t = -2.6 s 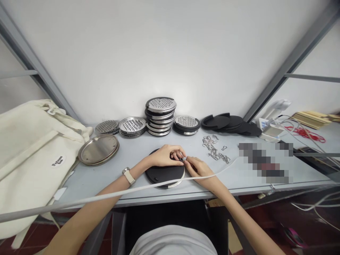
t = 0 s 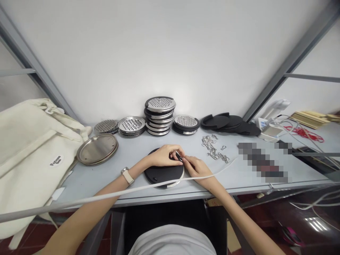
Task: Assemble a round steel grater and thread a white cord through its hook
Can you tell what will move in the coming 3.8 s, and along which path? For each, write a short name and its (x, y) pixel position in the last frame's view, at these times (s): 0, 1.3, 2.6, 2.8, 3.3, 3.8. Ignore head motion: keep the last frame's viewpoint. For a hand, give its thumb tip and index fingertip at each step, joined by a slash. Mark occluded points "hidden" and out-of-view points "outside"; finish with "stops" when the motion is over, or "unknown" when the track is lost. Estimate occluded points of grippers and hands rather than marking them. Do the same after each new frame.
right hand: (184, 160)/(182, 166) (184, 160)/(184, 168) (187, 162)/(189, 167) (186, 162)/(187, 168) stops

